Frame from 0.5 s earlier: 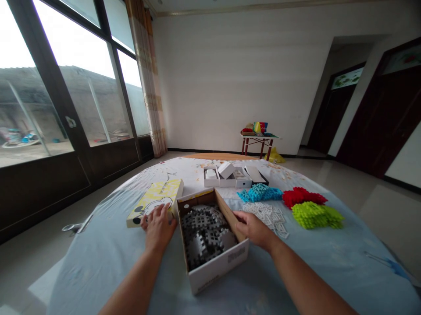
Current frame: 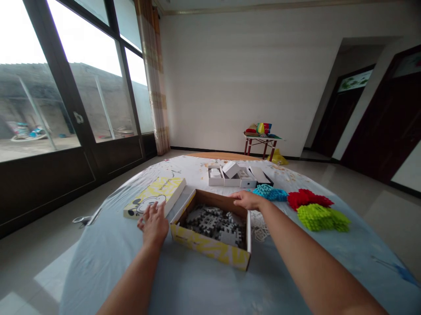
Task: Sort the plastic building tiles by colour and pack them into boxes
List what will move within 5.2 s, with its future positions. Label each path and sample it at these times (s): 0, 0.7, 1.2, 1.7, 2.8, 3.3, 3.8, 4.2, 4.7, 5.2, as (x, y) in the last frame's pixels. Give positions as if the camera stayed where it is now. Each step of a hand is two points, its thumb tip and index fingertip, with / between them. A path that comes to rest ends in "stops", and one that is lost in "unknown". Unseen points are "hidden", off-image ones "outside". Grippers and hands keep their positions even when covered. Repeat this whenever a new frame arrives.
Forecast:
yellow and white shoebox base: (212, 229) (214, 254) stops
yellow BOBDOG shoebox lid: (157, 196) (158, 186) (194, 174) (209, 197) (207, 204) (208, 215) (210, 218) (209, 217) (209, 218) (205, 219)
left hand: (161, 219)/(164, 203) (158, 205)/(158, 197) (173, 190)/(170, 178) (181, 206)/(185, 195) (181, 206)/(179, 190) (178, 229)/(183, 203) (179, 233)/(185, 210) (182, 235)/(184, 211) (181, 235)/(183, 212) (176, 236)/(179, 211)
right hand: (234, 205)/(224, 201) (247, 203)/(245, 197) (255, 203)/(251, 196) (251, 205)/(247, 193) (247, 227)/(243, 203) (254, 249)/(245, 219) (255, 255)/(244, 223) (253, 254)/(238, 221) (253, 254)/(237, 224) (250, 256)/(233, 227)

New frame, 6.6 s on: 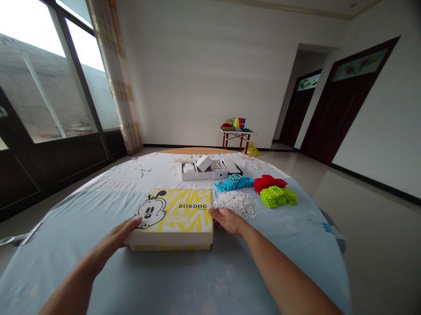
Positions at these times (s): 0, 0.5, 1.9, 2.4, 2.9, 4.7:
yellow and white shoebox base: (171, 248) (173, 232) (265, 161) (255, 170) stops
yellow BOBDOG shoebox lid: (172, 216) (174, 203) (265, 150) (256, 159) (253, 160) (254, 161)
left hand: (139, 219)/(144, 221) (137, 210)/(144, 209) (194, 206)/(194, 200) (193, 207)/(194, 200) (194, 209)/(195, 202) (196, 206)/(200, 205)
right hand: (210, 212)/(207, 218) (212, 202)/(206, 202) (269, 152)/(277, 160) (260, 158)/(263, 166) (261, 157)/(263, 156) (224, 173)/(224, 172)

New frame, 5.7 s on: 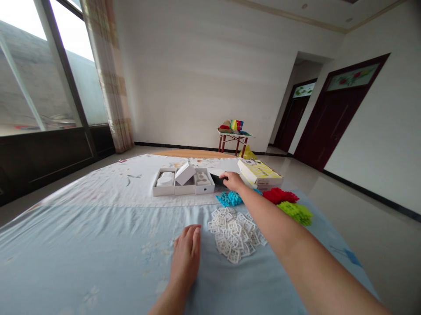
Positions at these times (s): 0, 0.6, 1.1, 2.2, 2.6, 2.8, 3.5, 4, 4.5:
shallow black box: (220, 179) (203, 197) (185, 244) (186, 241) (186, 237) (185, 237) (185, 243) (184, 245) (185, 253)
flat white box lid: (218, 172) (204, 187) (183, 229) (126, 221) (121, 231) stops
left hand: (198, 231)/(203, 229) (153, 220)/(164, 213) (163, 222)/(160, 225) (115, 221)/(90, 224) (163, 219)/(161, 211) (165, 224)/(165, 217) (168, 230)/(164, 224) (168, 233)/(166, 230) (167, 224)/(167, 229)
right hand: (225, 181)/(219, 178) (222, 209)/(213, 201) (206, 261)/(193, 256) (220, 252)/(205, 252) (238, 227)/(228, 223) (245, 225)/(240, 218) (239, 239)/(237, 223) (241, 238)/(238, 224) (244, 232)/(239, 219)

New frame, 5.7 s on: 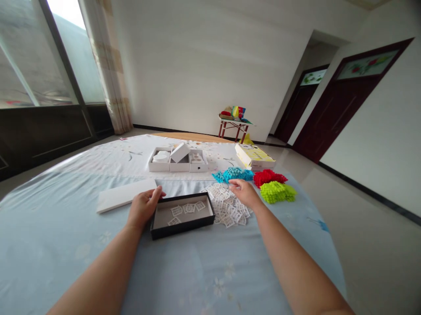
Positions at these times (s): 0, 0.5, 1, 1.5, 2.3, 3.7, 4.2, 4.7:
shallow black box: (182, 215) (182, 219) (182, 223) (182, 227) (193, 213) stops
handful of white plastic tiles: (186, 211) (186, 211) (186, 211) (184, 221) (190, 212) (189, 212) hidden hidden
right hand: (229, 187)/(227, 182) (222, 200)/(222, 193) (230, 199)/(229, 192) (228, 200)/(227, 194) (227, 202)/(224, 193) (235, 201)/(235, 191) (233, 216)/(229, 199) (235, 211)/(233, 206)

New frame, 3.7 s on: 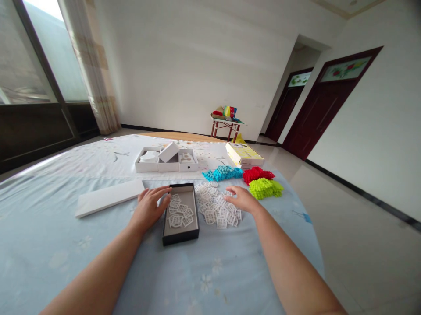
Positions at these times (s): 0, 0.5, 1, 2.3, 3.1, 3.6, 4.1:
right hand: (224, 199)/(224, 189) (222, 213)/(218, 197) (223, 208)/(222, 203) (218, 191)/(217, 188) (204, 220)/(206, 206) (199, 218)/(204, 207) (200, 218)/(203, 207)

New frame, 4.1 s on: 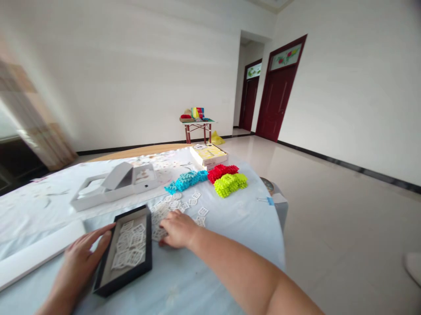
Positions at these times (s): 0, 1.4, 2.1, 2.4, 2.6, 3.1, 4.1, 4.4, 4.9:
handful of white plastic tiles: hidden hidden hidden hidden hidden (182, 211) (171, 203) (123, 243) hidden
right hand: (158, 246)/(162, 231) (152, 219)/(157, 211) (191, 202)/(192, 194) (176, 213)/(179, 204) (175, 219)/(177, 206) (178, 219)/(179, 204) (164, 208)/(165, 201) (116, 250)/(116, 230) (159, 219)/(160, 209)

